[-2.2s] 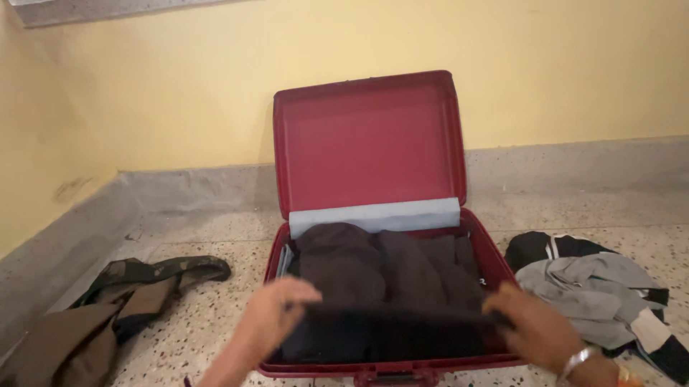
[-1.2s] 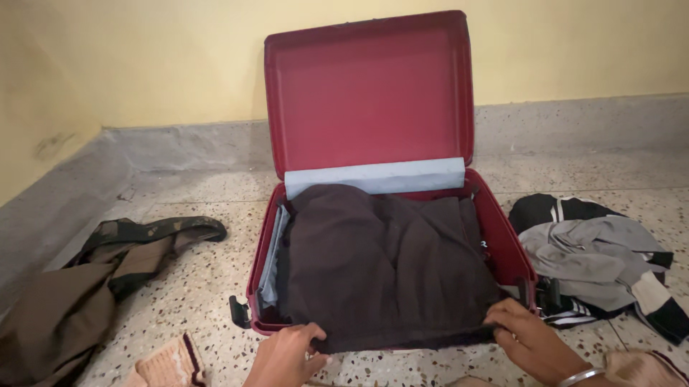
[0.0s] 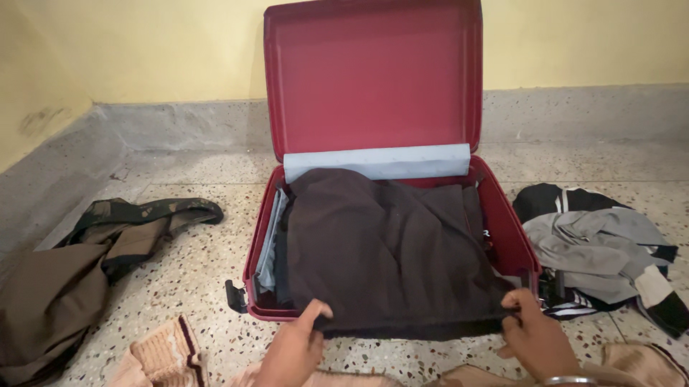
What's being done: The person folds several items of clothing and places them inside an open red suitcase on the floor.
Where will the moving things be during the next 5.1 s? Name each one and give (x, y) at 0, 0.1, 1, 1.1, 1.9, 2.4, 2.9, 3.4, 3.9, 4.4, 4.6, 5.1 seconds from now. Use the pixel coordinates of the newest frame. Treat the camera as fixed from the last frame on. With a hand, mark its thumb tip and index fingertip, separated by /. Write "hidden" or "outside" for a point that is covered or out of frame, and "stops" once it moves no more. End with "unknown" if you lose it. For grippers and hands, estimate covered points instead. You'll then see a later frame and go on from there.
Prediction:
dark brown shorts with red piping: (394, 258) (395, 258) (389, 256) (391, 254) (389, 227) (388, 227) (388, 229) (388, 227) (386, 224) (386, 214) (411, 222) (440, 150)
left hand: (319, 334)/(326, 313) (325, 338)/(334, 324) (326, 312)/(309, 323) (335, 298)/(320, 303) (403, 302)/(398, 298) (403, 303)/(399, 298) (405, 306)/(396, 292) (398, 306)/(405, 287) (393, 296)/(394, 282) (388, 254)/(383, 237) (408, 196)/(395, 183) (435, 46)/(406, 35)
right hand: (509, 320)/(511, 309) (512, 316)/(507, 309) (492, 310)/(517, 299) (486, 300)/(513, 287) (417, 307)/(425, 295) (419, 308)/(423, 293) (417, 309)/(416, 294) (421, 315)/(426, 301) (438, 308)/(435, 298) (415, 332)/(427, 289) (430, 293)/(460, 245) (510, 172)/(540, 154)

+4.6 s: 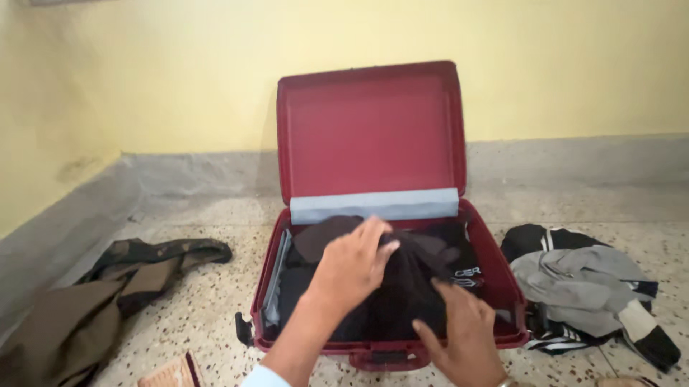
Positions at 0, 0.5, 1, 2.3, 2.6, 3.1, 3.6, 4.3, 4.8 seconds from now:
dark brown shorts with red piping: (398, 263) (416, 209) (405, 185) (411, 174) (426, 169) (378, 168) (376, 185) (379, 199) (430, 173)
left hand: (395, 243)/(385, 232) (408, 140)/(388, 130) (403, 98)/(383, 91) (365, 38)/(346, 32) (373, 16)/(357, 20) (365, 40)/(348, 37) (352, 72)/(335, 72) (350, 95)/(335, 83) (350, 40)/(343, 43)
right hand: (419, 327)/(443, 284) (471, 225)/(490, 212) (455, 211)/(460, 179) (464, 97)/(468, 84) (461, 59)/(456, 51) (438, 155)/(417, 132) (441, 180)/(428, 148) (438, 187)/(442, 177) (450, 38)/(461, 31)

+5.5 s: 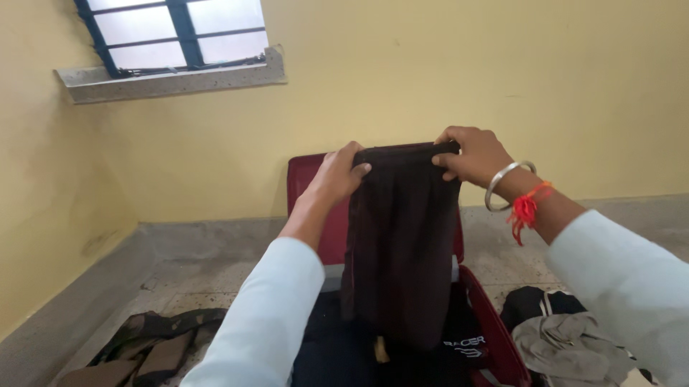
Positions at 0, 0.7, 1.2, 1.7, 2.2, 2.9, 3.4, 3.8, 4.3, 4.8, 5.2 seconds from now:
dark brown shorts with red piping: (403, 245) (411, 369) (412, 382) (412, 381) outside (399, 313) (389, 352) (382, 366) (382, 367) (381, 361) (376, 344)
left hand: (370, 163)/(364, 150) outside outside outside (297, 384)/(297, 385) (287, 275)/(289, 279) (293, 356)/(285, 351) outside/(276, 385) outside/(272, 369) (285, 384)/(294, 382) (291, 355)/(287, 366)
right hand: (437, 161)/(438, 152) outside outside (453, 386)/outside (479, 344)/(482, 348) (495, 254)/(493, 257) (498, 355)/(496, 355) (491, 382)/(497, 382) (495, 379)/(502, 357) (493, 361)/(491, 347) (467, 309)/(464, 308)

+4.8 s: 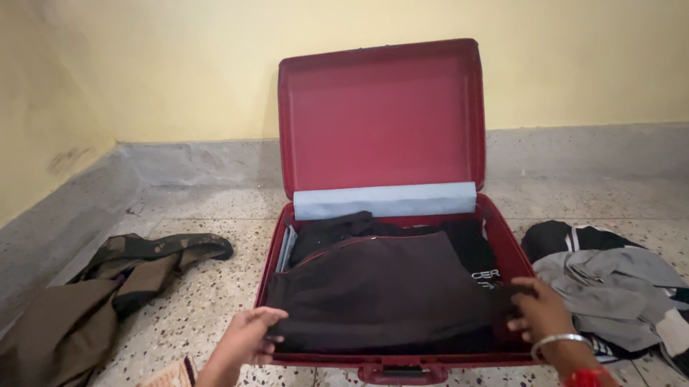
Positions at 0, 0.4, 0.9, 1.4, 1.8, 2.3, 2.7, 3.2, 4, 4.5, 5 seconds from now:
dark brown shorts with red piping: (385, 295) (380, 277) (373, 278) (379, 278) (373, 275) (361, 280) (351, 277) (379, 245) (388, 300) stops
left hand: (275, 317)/(285, 315) (282, 286)/(277, 299) (285, 297)/(271, 310) (297, 299)/(293, 317) (286, 285)/(282, 282) (271, 278)/(277, 276) (252, 277)/(265, 271) (274, 226)/(286, 223) (291, 316)/(293, 308) (293, 308)/(293, 311) (372, 332)/(369, 310)
right hand: (515, 298)/(514, 282) (487, 242)/(483, 241) (482, 291)/(478, 286) (457, 303)/(447, 307) (420, 308)/(401, 313) (440, 277)/(432, 274) (451, 273)/(446, 273) (493, 230)/(494, 230) (498, 305)/(501, 304) (502, 303)/(500, 303) (500, 298)/(498, 294)

